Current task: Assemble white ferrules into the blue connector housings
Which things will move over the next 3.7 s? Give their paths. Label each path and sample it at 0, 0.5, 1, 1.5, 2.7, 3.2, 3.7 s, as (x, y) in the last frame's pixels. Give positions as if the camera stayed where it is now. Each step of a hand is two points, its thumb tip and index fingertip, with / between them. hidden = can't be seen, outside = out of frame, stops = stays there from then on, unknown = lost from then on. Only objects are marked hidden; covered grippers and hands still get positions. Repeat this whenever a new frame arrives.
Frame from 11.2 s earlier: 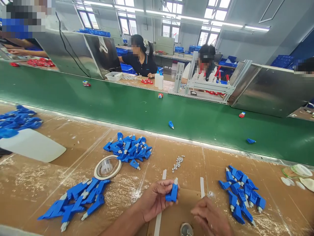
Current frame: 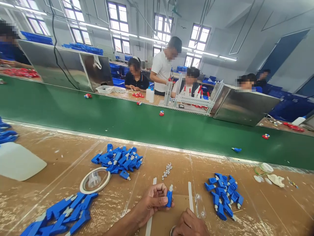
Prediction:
blue connector housing with white tip: (169, 197) (171, 199) (173, 203) (172, 204) (173, 211) (171, 209) (153, 177)
thin wooden stick: hidden (183, 223) (182, 197) (180, 197) (190, 202) hidden hidden
left hand: (170, 200)/(165, 198) (172, 196)/(173, 197) (174, 198)/(175, 207) (175, 197)/(176, 208) (175, 203)/(176, 211) (173, 202)/(175, 208) (155, 176)/(156, 175)
right hand: (173, 235)/outside (189, 212)/(185, 219) (188, 195)/(184, 198) (185, 194)/(182, 197) (198, 194)/(194, 198) unknown

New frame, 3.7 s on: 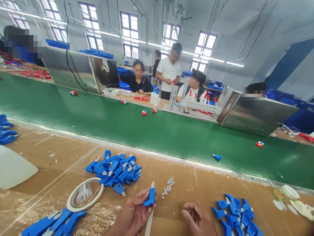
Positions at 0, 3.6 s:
blue connector housing with white tip: (151, 196) (171, 226)
left hand: (152, 195)/(154, 193) (169, 222)/(169, 229)
right hand: (182, 204)/(181, 207) (177, 226)/(179, 226)

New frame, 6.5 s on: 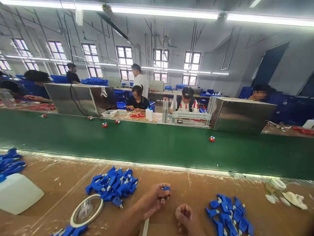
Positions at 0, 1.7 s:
blue connector housing with white tip: (166, 189) (162, 221)
left hand: (170, 190)/(169, 187) (165, 218)/(170, 213)
right hand: (174, 209)/(175, 216) outside

